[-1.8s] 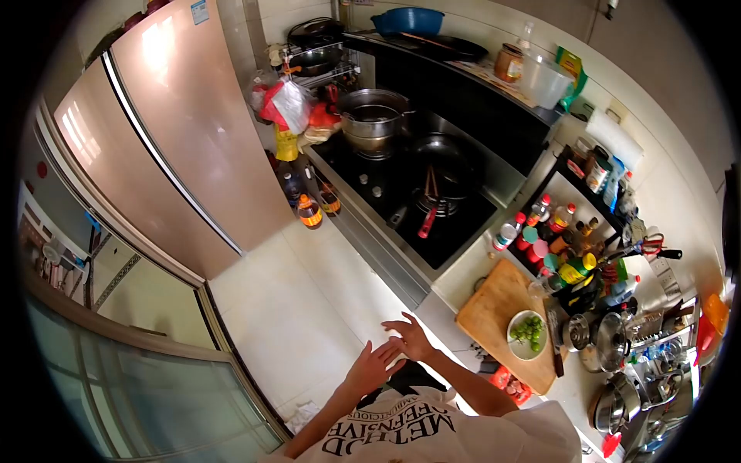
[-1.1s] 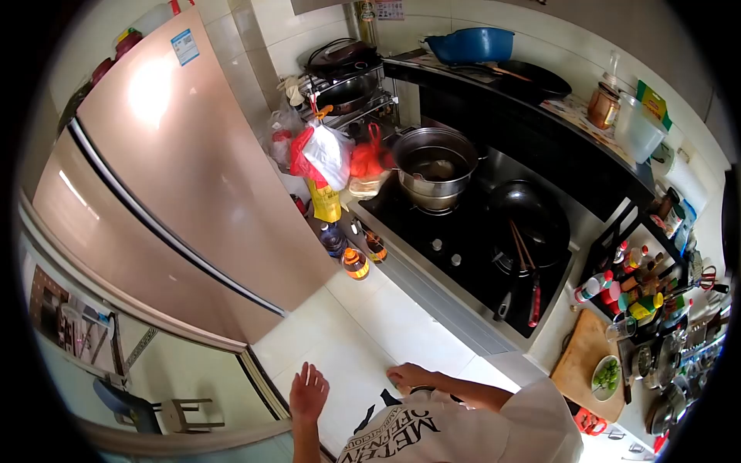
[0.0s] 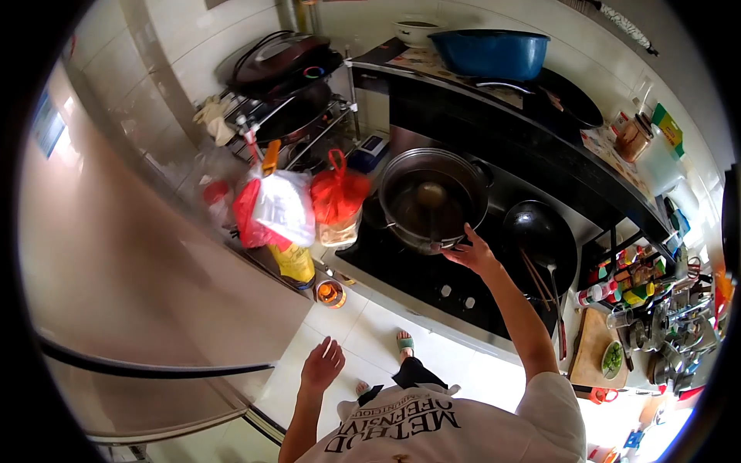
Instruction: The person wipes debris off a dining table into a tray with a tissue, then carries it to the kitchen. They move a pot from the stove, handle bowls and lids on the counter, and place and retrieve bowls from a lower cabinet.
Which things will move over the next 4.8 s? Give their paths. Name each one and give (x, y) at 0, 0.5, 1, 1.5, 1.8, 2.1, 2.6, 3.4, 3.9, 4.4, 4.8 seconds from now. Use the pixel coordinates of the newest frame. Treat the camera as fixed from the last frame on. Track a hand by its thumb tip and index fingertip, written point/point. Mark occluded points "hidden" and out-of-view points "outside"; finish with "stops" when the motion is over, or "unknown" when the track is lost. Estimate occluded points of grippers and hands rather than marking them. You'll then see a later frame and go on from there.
steel stockpot with ladle: (433, 199) (430, 199) (435, 266) (506, 404) (562, 438) outside outside (662, 425) hidden (684, 385) (684, 384)
left hand: (320, 348)/(328, 341) (380, 221)/(378, 217) (389, 330)/(378, 324) outside outside outside outside/(618, 462) (657, 424)/(660, 420) (677, 403)/(678, 400) (675, 396)/(675, 394) (669, 399)/(668, 398)
right hand: (466, 225)/(458, 235) (461, 229)/(454, 225) (482, 315)/(477, 302) (521, 452)/(519, 441) outside outside outside unknown

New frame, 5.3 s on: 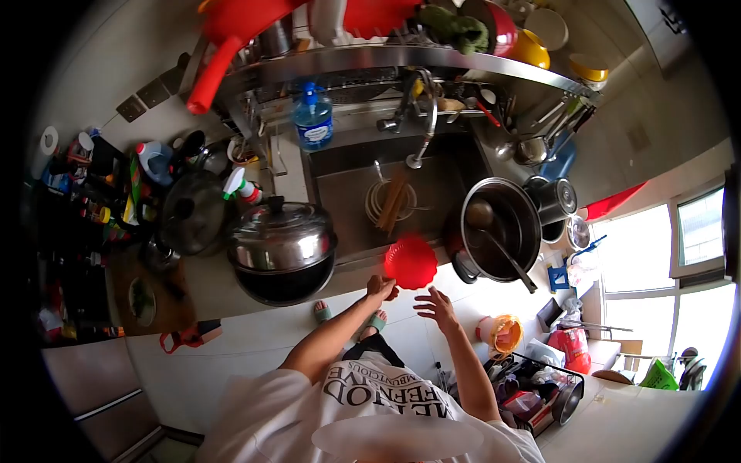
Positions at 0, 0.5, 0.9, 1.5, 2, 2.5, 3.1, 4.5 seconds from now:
small red scalloped bowl: (410, 263) (356, 231) (350, 232) (334, 248) (334, 248) (334, 248) hidden hidden
domed steel lid: (281, 236) (281, 236) (281, 236) (275, 237) (303, 211) (345, 235) (342, 245) (343, 267)
steel basin: (286, 284) (286, 284) (286, 284) (289, 279) (284, 254) (288, 250) stops
left hand: (395, 279)/(396, 283) (285, 318)/(292, 320) (240, 299)/(246, 295) (264, 296)/(268, 291) (268, 290)/(268, 287) (278, 294)/(281, 288) (280, 297)/(282, 288) (270, 286)/(270, 279)
right hand: (434, 289)/(427, 291) (368, 242)/(366, 249) (362, 219)/(364, 221) (269, 210)/(269, 196) (315, 176)/(312, 157) (366, 206)/(364, 184) (367, 217)/(364, 195) (370, 248)/(371, 223)

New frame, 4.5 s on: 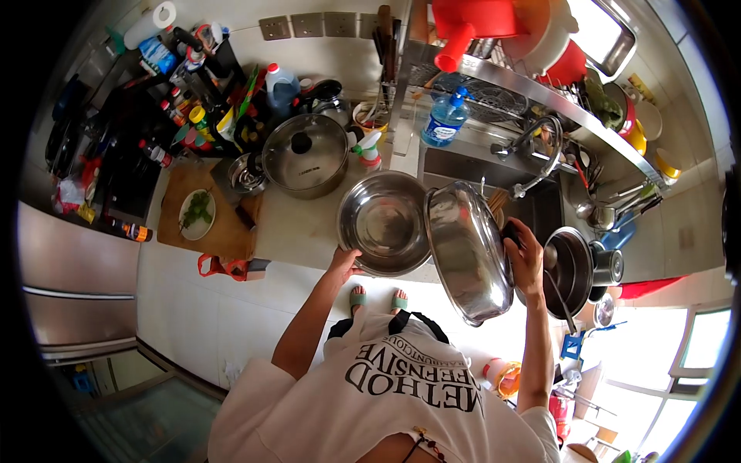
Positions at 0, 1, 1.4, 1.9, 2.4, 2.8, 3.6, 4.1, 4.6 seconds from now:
domed steel lid: (470, 251) (446, 238) (428, 236) (398, 219) (289, 158) (300, 154) stops
steel basin: (386, 222) (287, 258) (297, 252) (295, 254) (290, 287) (282, 306) (289, 293) (294, 297) (320, 282)
amber dish: hidden (370, 228) (370, 228) (370, 228) (370, 228) (370, 228) (370, 228) (385, 227) (403, 235)
left hand: (362, 250)/(360, 243) (276, 299)/(278, 291) (290, 292)/(289, 282) (289, 294)/(287, 282) (292, 327)/(291, 316) (289, 346)/(290, 335) (286, 334)/(286, 324) (297, 337)/(295, 328) (316, 326)/(308, 315)
right hand: (507, 242)/(511, 223) (489, 226)/(494, 205) (465, 222)/(470, 199) (420, 212)/(424, 179) (274, 150)/(268, 128) (286, 147)/(281, 128) (285, 148)/(281, 121) (405, 252)/(415, 253) (432, 262)/(425, 263)

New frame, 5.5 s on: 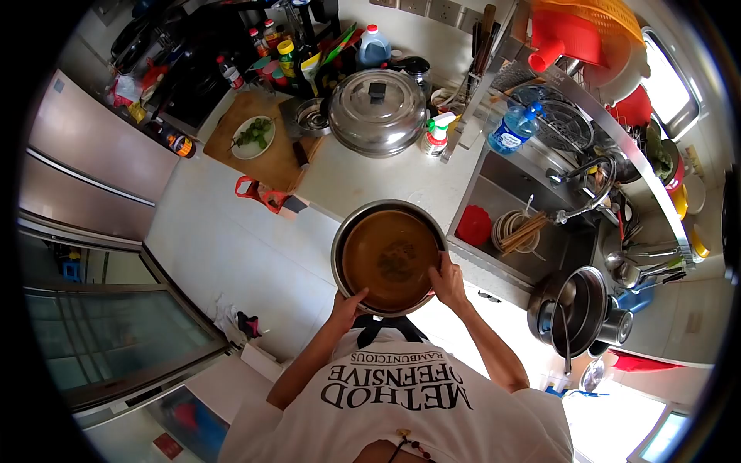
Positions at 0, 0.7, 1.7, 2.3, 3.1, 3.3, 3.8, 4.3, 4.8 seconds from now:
steel basin: (389, 258) (269, 266) (178, 251) (174, 221) (212, 240) (235, 242) (279, 225) (284, 228) (289, 222)
amber dish: (391, 260) (281, 270) (182, 258) (177, 228) (213, 239) (235, 240) (279, 222) (284, 229) (288, 224)
wood-grain cabinet door with hanging bin: hidden (275, 199) (275, 199) (281, 199) (314, 247) (314, 248) (318, 257) (342, 257) (342, 257)
left hand: (366, 290)/(362, 280) (271, 301)/(273, 293) (175, 279)/(181, 281) (159, 243)/(162, 242) (191, 243)/(194, 245) (214, 242)/(217, 244) (260, 225)/(262, 228) (268, 235)/(269, 239) (276, 232)/(278, 233)
right hand: (434, 267)/(437, 256) (304, 273)/(318, 249) (255, 180)/(265, 175) (255, 181)/(263, 179) (298, 277)/(303, 281) (293, 275)/(298, 278) (299, 279)/(305, 281) (289, 258)/(290, 253) (319, 200)/(324, 198)

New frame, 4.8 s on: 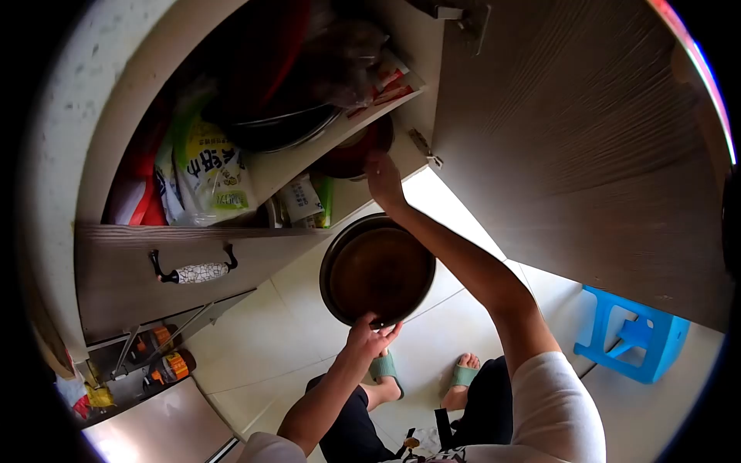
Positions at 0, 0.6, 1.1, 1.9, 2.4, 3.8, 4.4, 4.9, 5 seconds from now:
steel basin: (377, 271) (380, 301) (379, 252) (363, 144) (354, 155) (354, 155) (354, 155) hidden hidden
amber dish: (379, 274) (382, 306) (377, 258) (360, 141) (352, 147) hidden hidden hidden hidden
white bowl: hidden (349, 133) (447, 287) (470, 349) (456, 323) hidden hidden hidden hidden
wood-grain cabinet door with hanging bin: (567, 162) (567, 162) (567, 162) (567, 162) (567, 162) (567, 162) (567, 162) (571, 188) (561, 200)
left hand: (378, 313)/(383, 311) (378, 344)/(373, 335) (373, 297)/(376, 290) (338, 160)/(341, 156) (353, 193)/(360, 203) (386, 285)/(385, 274) (422, 403)/(429, 396) outside outside
right hand: (366, 167)/(369, 155) (355, 132)/(364, 124) (483, 303)/(471, 286) (504, 353)/(496, 339) (488, 332)/(478, 322) (357, 146)/(350, 145) (602, 382)/(614, 349) unknown

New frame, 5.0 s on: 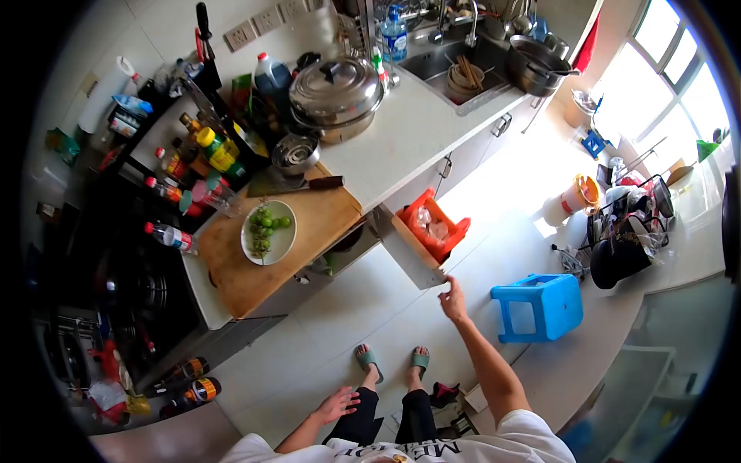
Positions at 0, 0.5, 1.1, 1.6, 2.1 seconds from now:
wood-grain cabinet door with hanging bin: (405, 250) (337, 264) stops
left hand: (343, 388)/(352, 388) (347, 357)/(350, 351) unknown
right hand: (443, 293)/(446, 275) (410, 378)/(407, 369) (484, 380)/(482, 376) (539, 304)/(535, 300) (536, 267)/(532, 265)

